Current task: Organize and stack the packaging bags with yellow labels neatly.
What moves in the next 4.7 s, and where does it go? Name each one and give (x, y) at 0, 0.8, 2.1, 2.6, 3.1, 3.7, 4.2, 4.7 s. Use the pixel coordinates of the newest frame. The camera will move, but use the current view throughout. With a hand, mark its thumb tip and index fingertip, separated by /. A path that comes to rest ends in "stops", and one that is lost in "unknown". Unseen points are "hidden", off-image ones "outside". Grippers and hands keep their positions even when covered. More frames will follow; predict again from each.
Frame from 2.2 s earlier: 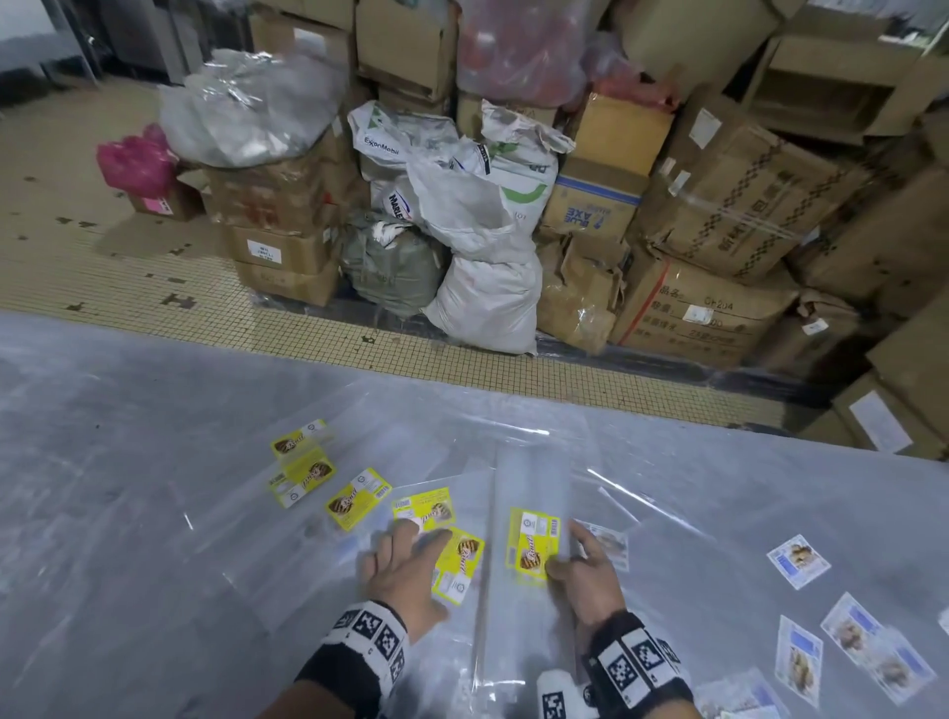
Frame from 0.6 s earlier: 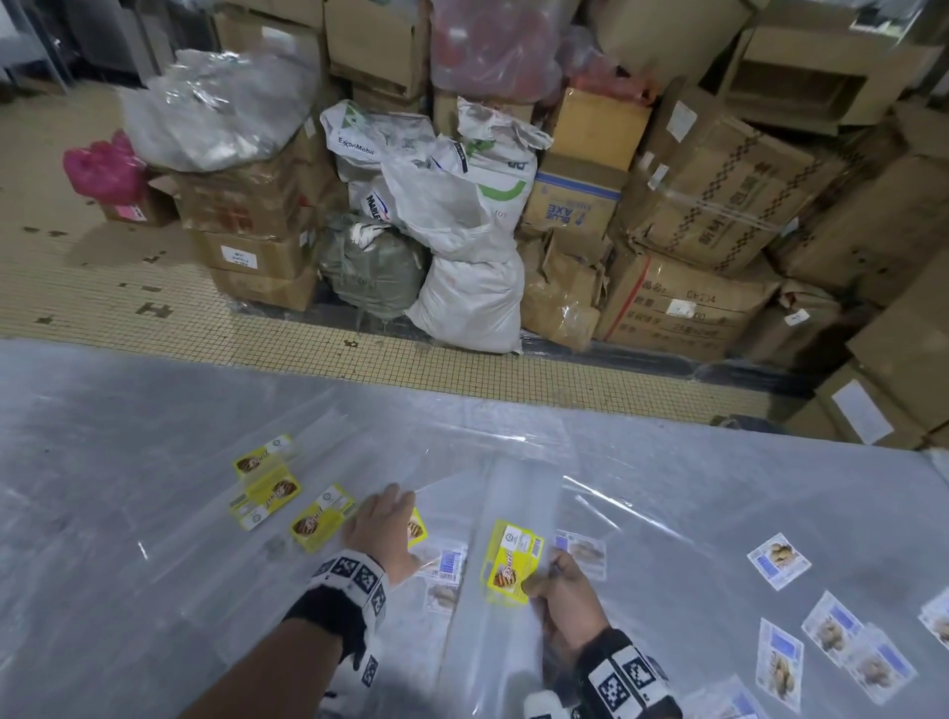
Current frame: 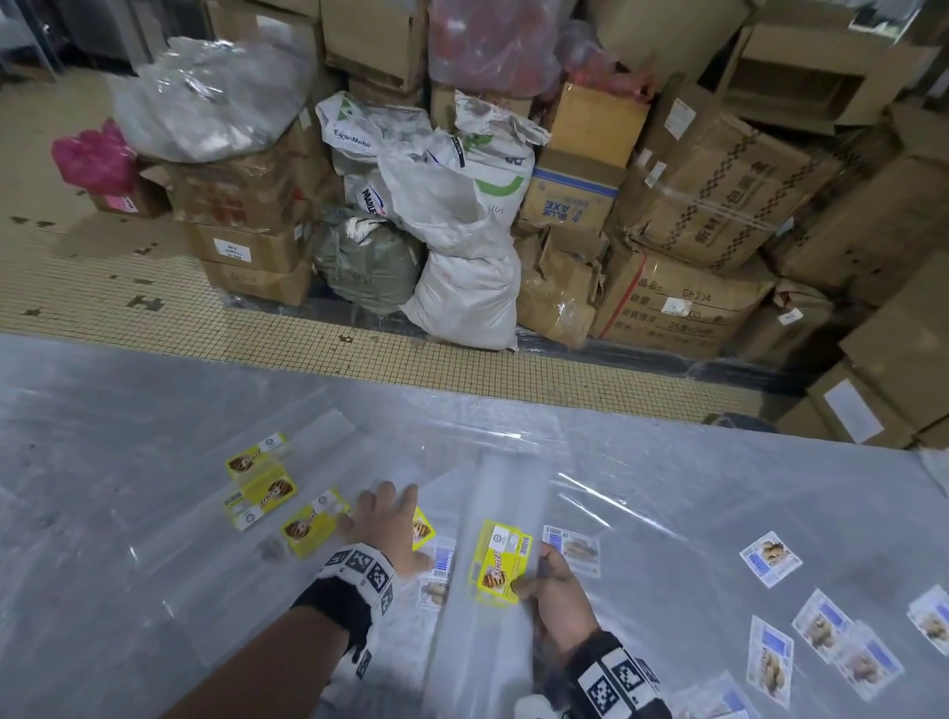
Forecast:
stack of clear bags with yellow labels: (495, 581) (463, 570) (421, 563) (412, 553) stops
clear bag with yellow label: (420, 529) (417, 551) hidden hidden hidden hidden hidden hidden
clear bag with yellow label: (314, 523) (314, 523) (314, 523) (314, 523) (295, 530) (268, 549) (275, 560) (307, 499)
clear bag with yellow label: (261, 497) (261, 497) (263, 486) (264, 506) (243, 536) (220, 565) (198, 590) (230, 579)
clear bag with yellow label: (255, 455) (255, 455) (281, 459) (282, 478) (261, 492) (244, 517) (236, 532) (236, 533)
left hand: (429, 553)/(412, 481) (424, 531)/(424, 506) (261, 511)/(227, 466) (268, 532)/(229, 502) (270, 571)/(208, 528) (233, 610)/(197, 546) (209, 619)/(215, 595) (231, 609)/(188, 557)
right hand: (515, 604)/(507, 554) (475, 595)/(478, 542) (438, 571)/(450, 544) (371, 561)/(368, 544) (289, 559)/(293, 543) (311, 560)/(279, 536) (322, 557)/(319, 525) (347, 522)/(337, 487)

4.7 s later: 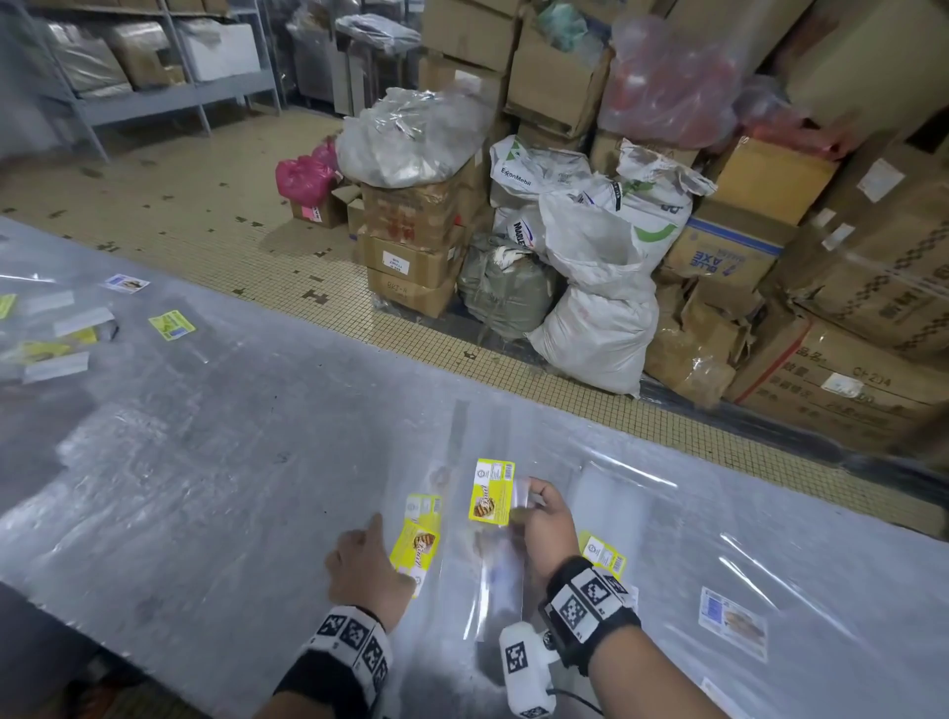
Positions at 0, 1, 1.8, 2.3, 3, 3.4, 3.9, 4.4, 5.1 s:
stack of clear bags with yellow labels: (602, 557) (602, 557) (602, 557) (601, 562) (600, 567) (605, 572) (628, 558) (707, 462) (707, 459)
clear bag with yellow label: (491, 494) (434, 537) (461, 519) (582, 515) hidden hidden hidden hidden hidden
left hand: (406, 573)/(376, 517) (430, 567)/(402, 526) (457, 538)/(452, 498) (540, 560)/(557, 524) (581, 584)/(573, 565) (581, 586)/(581, 559) (593, 567)/(595, 534) (660, 466)/(664, 443) (670, 475)/(666, 427)
right hand: (516, 525)/(511, 490) (464, 552)/(453, 540) (472, 552)/(471, 518) (588, 550)/(589, 530) (603, 579)/(608, 577) (607, 584)/(609, 569) (633, 572)/(628, 541) (699, 479)/(713, 440) (682, 476)/(698, 436)

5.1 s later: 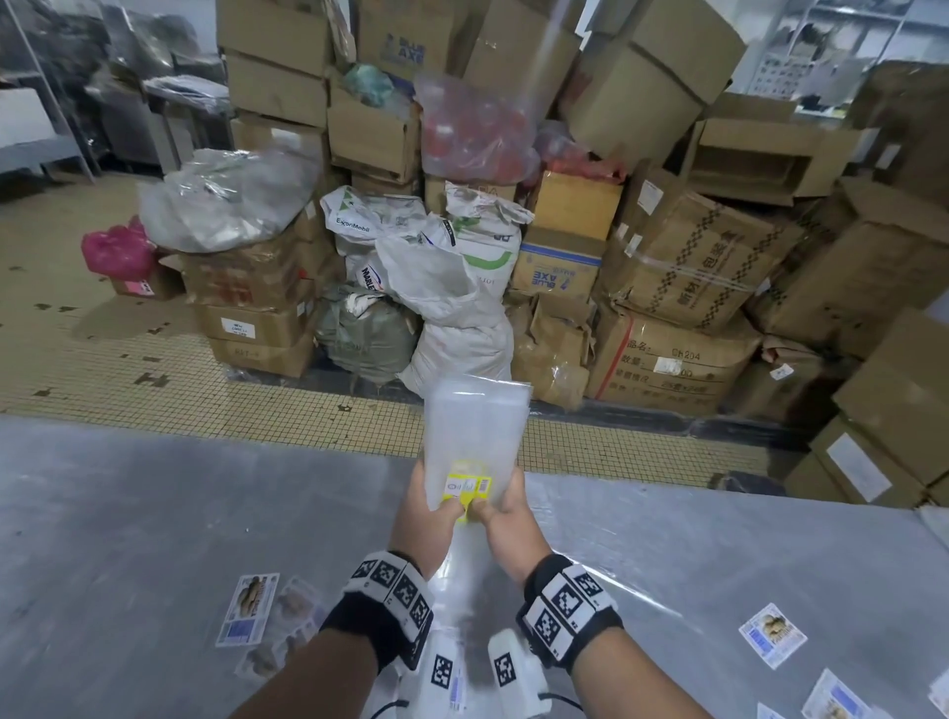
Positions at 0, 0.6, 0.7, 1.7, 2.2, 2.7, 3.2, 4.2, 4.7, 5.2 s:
stack of clear bags with yellow labels: (470, 489) (472, 482) (472, 479) (471, 476) (481, 480) (495, 555) (453, 591) (465, 570) (484, 463) (498, 463)
left hand: (458, 509)/(453, 460) (458, 485)/(457, 455) (462, 476)/(456, 443) (458, 485)/(451, 458) (463, 512)/(463, 499) (432, 593)/(428, 582) (377, 609)/(367, 594) (373, 562)/(376, 558) (411, 451)/(398, 444) (424, 460)/(427, 438)
right hand: (475, 505)/(483, 461) (479, 494)/(485, 453) (480, 488)/(489, 446) (479, 491)/(483, 462) (488, 497)/(486, 469) (482, 574)/(485, 573) (536, 602)/(536, 600) (563, 585)/(554, 570) (565, 488)/(571, 486) (568, 482)/(568, 473)

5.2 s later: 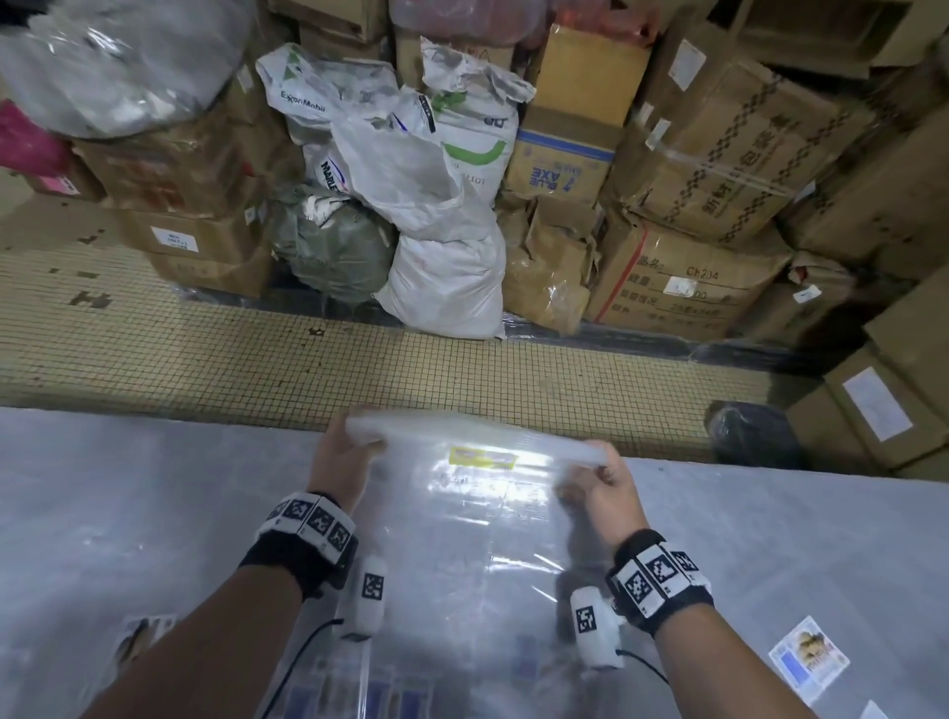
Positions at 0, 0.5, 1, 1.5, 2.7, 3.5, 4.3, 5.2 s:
stack of clear bags with yellow labels: (477, 454) (480, 454) (484, 448) (480, 428) (460, 541) outside outside outside
left hand: (379, 448)/(381, 420) (382, 443)/(386, 429) (386, 435)/(389, 426) (385, 417)/(388, 405) (346, 530)/(357, 518) outside/(459, 700) outside (877, 566)/(833, 543)
right hand: (570, 470)/(569, 458) (568, 466)/(567, 455) (574, 462)/(585, 438) (567, 450)/(578, 433) (573, 540)/(577, 541) outside outside outside

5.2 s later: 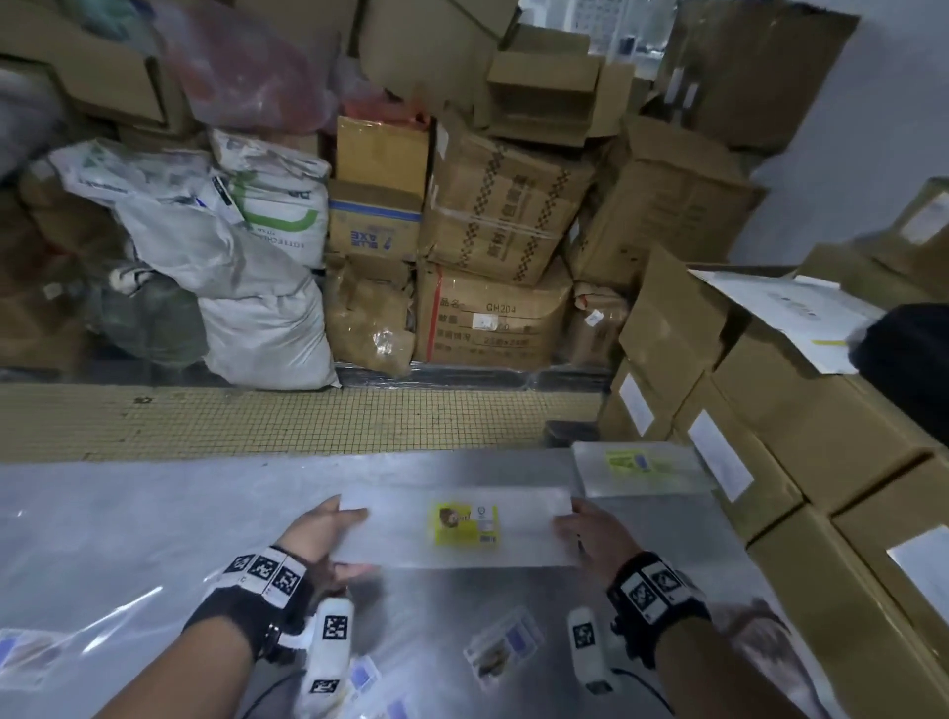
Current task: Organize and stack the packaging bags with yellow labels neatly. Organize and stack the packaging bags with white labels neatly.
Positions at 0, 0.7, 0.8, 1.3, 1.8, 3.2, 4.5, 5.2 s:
stack of clear bags with yellow labels: (460, 525) (469, 468) stops
bunch of clear bags with white labels: (501, 648) (501, 648) (501, 648) (501, 648) (501, 648) (501, 648) (484, 661) (478, 711)
left hand: (370, 515)/(364, 504) (392, 464)/(381, 463) (390, 464)/(384, 462) (390, 465)/(383, 462) (410, 507)/(396, 425) (391, 514)/(398, 439) (405, 699)/(359, 581) outside/(306, 633)
right hand: (559, 526)/(546, 509) (547, 461)/(541, 450) (548, 462)/(543, 454) (549, 460)/(550, 460) (522, 466)/(524, 425) (531, 504)/(517, 432) (488, 670)/(506, 629) (471, 696)/(509, 646)

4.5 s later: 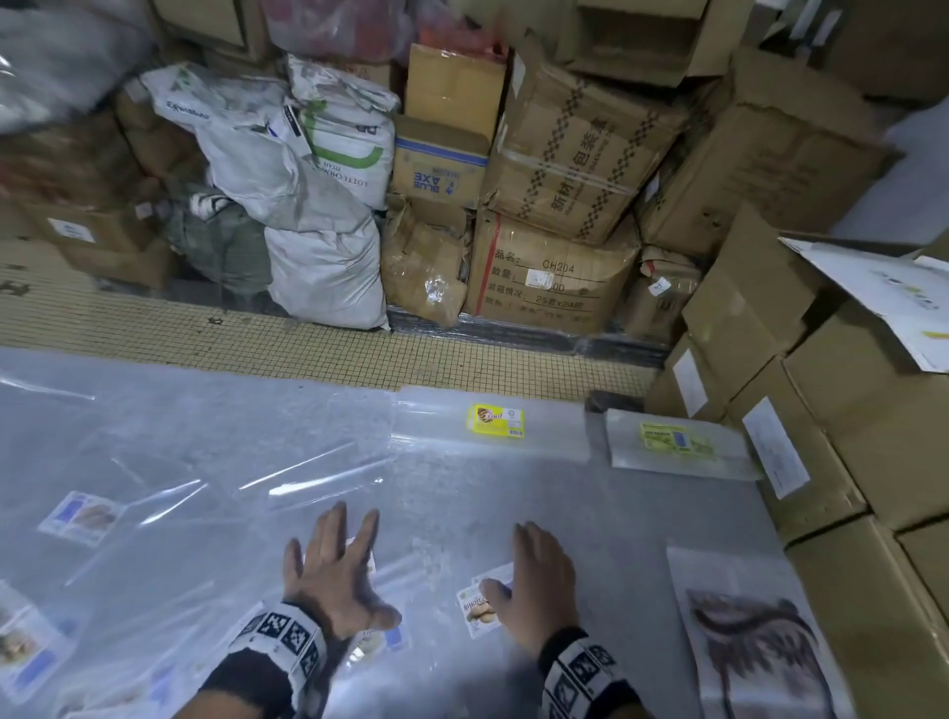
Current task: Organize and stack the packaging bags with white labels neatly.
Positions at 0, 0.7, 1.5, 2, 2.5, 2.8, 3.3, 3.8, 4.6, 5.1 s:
bunch of clear bags with white labels: (483, 602) (467, 649) (364, 629) (335, 630) (340, 636) (340, 629) (323, 627) (314, 632) (302, 630) (314, 626)
clear bag with white label: hidden hidden outside outside outside outside (9, 689) (62, 669) (66, 656) (83, 634)
left hand: (399, 619)/(371, 506) (355, 671)/(317, 543) (298, 657)/(288, 544) (223, 704)/(238, 556) outside/(275, 595) outside/(295, 597) (168, 675)/(131, 580) (178, 679)/(155, 595) (169, 635)/(167, 568) (193, 634)/(190, 563)
right hand: (482, 610)/(508, 578) (462, 630)/(507, 593) (421, 676)/(441, 661) (380, 667)/(396, 643) (385, 623)/(406, 579) (365, 617)/(394, 561) (360, 626)/(382, 561) (339, 617)/(362, 559) (359, 614)/(364, 576) (420, 566)/(408, 527)

